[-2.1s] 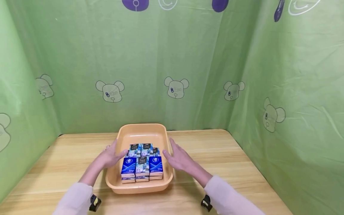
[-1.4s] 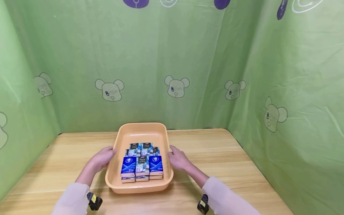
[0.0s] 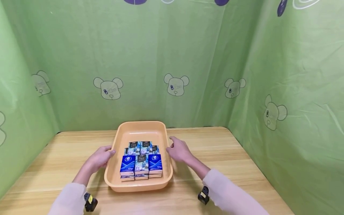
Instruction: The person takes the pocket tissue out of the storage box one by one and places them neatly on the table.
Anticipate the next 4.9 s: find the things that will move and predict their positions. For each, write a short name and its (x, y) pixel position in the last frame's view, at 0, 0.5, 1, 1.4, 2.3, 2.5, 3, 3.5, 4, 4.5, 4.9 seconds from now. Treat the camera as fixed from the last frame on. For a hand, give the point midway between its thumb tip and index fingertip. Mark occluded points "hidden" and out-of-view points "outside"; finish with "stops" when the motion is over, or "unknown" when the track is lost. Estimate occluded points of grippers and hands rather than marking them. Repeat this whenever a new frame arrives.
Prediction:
dark blue tissue pack: (155, 163) (155, 163) (155, 163) (155, 163) (155, 162) (155, 161) (159, 152) (174, 141) (182, 147) (180, 151) (179, 149)
right hand: (176, 142) (165, 152) (161, 159) (161, 161) (162, 162) (162, 162) (166, 154) (181, 143) (189, 147) (188, 151) (187, 148)

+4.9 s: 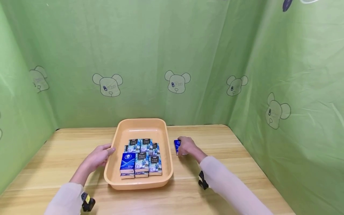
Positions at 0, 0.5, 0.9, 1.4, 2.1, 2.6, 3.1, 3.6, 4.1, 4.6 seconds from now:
right hand: (187, 146) (187, 145) (187, 145) (187, 145) (187, 144) (186, 139) (176, 132) (166, 132) (161, 139) (158, 144)

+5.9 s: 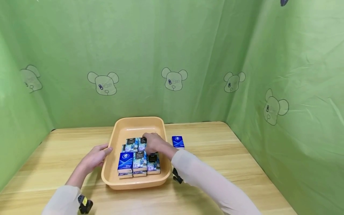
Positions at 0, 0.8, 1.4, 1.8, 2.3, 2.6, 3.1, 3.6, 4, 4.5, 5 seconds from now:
floral tissue pack with black label: (144, 145) (148, 140) (157, 131) (167, 128) (179, 127) (185, 130) (189, 137) (189, 142) stops
right hand: (155, 143) (157, 140) (166, 130) (176, 127) (189, 127) (195, 129) (199, 136) (198, 139) stops

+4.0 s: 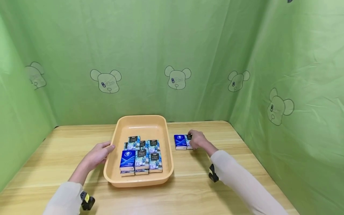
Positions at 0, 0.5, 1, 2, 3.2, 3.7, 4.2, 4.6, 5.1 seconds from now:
right hand: (200, 139) (200, 140) (200, 139) (200, 139) (174, 132) (162, 141) (154, 149) (151, 154) (149, 157)

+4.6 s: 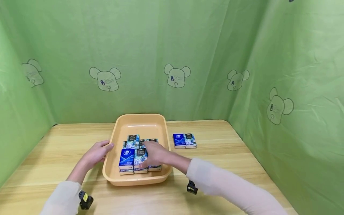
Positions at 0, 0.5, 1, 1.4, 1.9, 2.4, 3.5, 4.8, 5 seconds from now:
floral tissue pack with black label: (140, 158) (140, 158) (141, 157) (141, 158) (141, 157) (143, 156) (158, 141) (192, 130) (196, 130)
right hand: (150, 153) (148, 156) (148, 155) (149, 155) (149, 156) (151, 155) (166, 142) (200, 128) (204, 128)

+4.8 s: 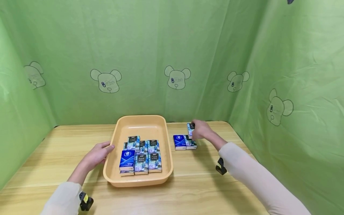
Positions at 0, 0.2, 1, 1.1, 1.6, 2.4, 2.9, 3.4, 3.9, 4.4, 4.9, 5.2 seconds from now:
floral tissue pack with black label: (192, 131) (196, 131) (200, 138) (200, 139) (201, 140) stops
right hand: (200, 129) (205, 130) (209, 136) (209, 137) (209, 139) (208, 140) (208, 139) (209, 140) (209, 140) (209, 138) (202, 132) (196, 129)

